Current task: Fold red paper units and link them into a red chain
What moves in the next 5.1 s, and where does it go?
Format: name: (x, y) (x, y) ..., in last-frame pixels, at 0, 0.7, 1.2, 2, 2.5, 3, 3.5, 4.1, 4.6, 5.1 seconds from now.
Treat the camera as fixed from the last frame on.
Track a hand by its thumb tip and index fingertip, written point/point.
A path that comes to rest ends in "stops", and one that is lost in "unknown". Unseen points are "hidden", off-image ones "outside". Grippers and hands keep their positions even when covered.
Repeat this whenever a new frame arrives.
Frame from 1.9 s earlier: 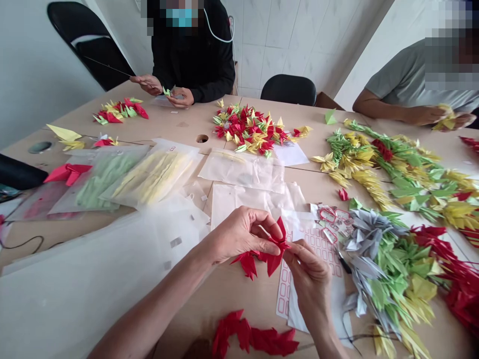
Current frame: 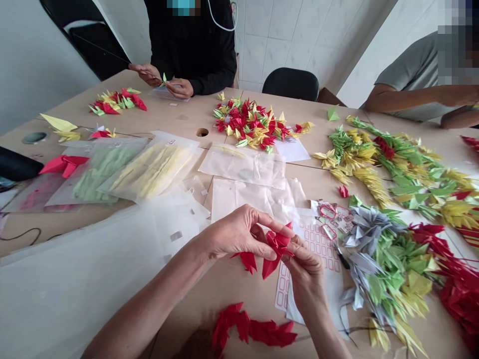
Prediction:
right hand: (279, 250)/(278, 245) (281, 250)/(278, 250) (280, 251)/(279, 244) (281, 253)/(281, 249) (281, 252)/(282, 251) (280, 253)/(280, 249) (281, 253)/(284, 246) (281, 254)/(282, 248) (282, 254)/(284, 250) (282, 254)/(287, 248)

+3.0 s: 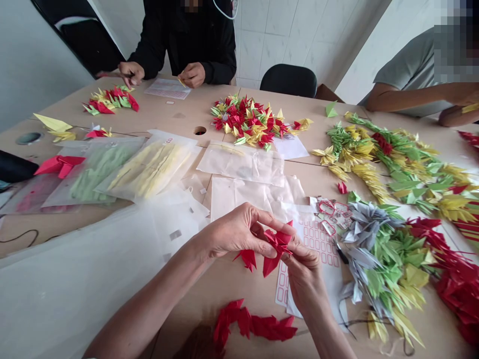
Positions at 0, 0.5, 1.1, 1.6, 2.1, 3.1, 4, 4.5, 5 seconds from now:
left hand: (280, 260)/(296, 232) (277, 259)/(295, 231) (280, 260)/(295, 232) (281, 259)/(295, 234) (280, 261)/(300, 237) (279, 260)/(299, 236) (292, 256)/(303, 231) (291, 256)/(304, 229) (297, 254)/(302, 233)
right hand: (279, 250)/(280, 246) (281, 250)/(284, 243) (281, 251)/(281, 245) (281, 251)/(283, 247) (282, 251)/(286, 244) stops

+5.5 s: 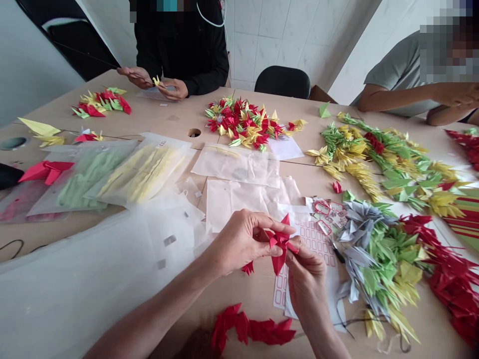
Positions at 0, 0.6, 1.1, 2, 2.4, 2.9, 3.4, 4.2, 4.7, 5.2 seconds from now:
red folded paper crane: (281, 241) (282, 242) (283, 242) (284, 242) (284, 242) (283, 241) (284, 242) (285, 241) (287, 243) (291, 249)
left hand: (289, 255)/(297, 233) (293, 261)/(296, 232) (296, 263)/(299, 230) (295, 264)/(298, 231) (296, 264)/(298, 230) (294, 259)/(298, 231) (299, 265)/(297, 231) (298, 264)/(298, 228) (302, 259)/(300, 230) (293, 244)/(298, 238)

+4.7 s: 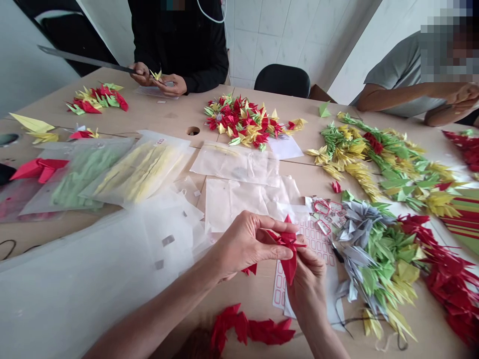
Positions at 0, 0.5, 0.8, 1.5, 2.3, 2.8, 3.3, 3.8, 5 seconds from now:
red folded paper crane: (288, 243) (292, 249) (289, 251) (285, 253) (278, 248) (291, 253) stops
left hand: (303, 259)/(300, 230) (294, 245)/(299, 238) (289, 247)/(292, 240) (283, 259)/(291, 239) (272, 247)/(287, 234) (286, 249)/(298, 242) (289, 251)/(301, 241) (283, 249)/(298, 239) (284, 248)/(302, 245)

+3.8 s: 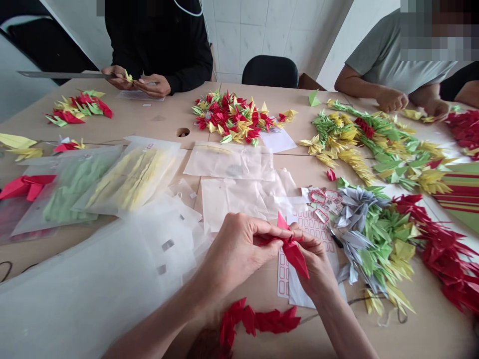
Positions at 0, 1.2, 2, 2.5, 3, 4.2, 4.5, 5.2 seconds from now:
left hand: (281, 242)/(294, 231) (282, 241)/(299, 236) (281, 237)/(296, 232) (281, 236)/(295, 233) (285, 239)/(296, 234) (287, 238)/(297, 240) (287, 240)/(296, 241) (276, 242)/(295, 234)

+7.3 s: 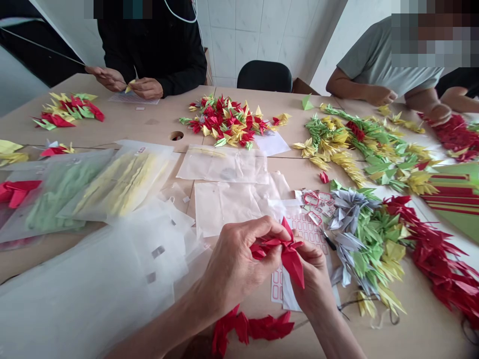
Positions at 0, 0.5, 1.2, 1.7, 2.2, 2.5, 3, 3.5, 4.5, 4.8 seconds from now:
left hand: (274, 246)/(292, 244) (290, 256)/(289, 241) (289, 250)/(296, 234) (283, 250)/(301, 237) (285, 251)/(302, 236) (284, 251)/(305, 237) (288, 259)/(302, 236) (271, 249)/(294, 240) (278, 252)/(297, 247) (276, 248)/(295, 248)

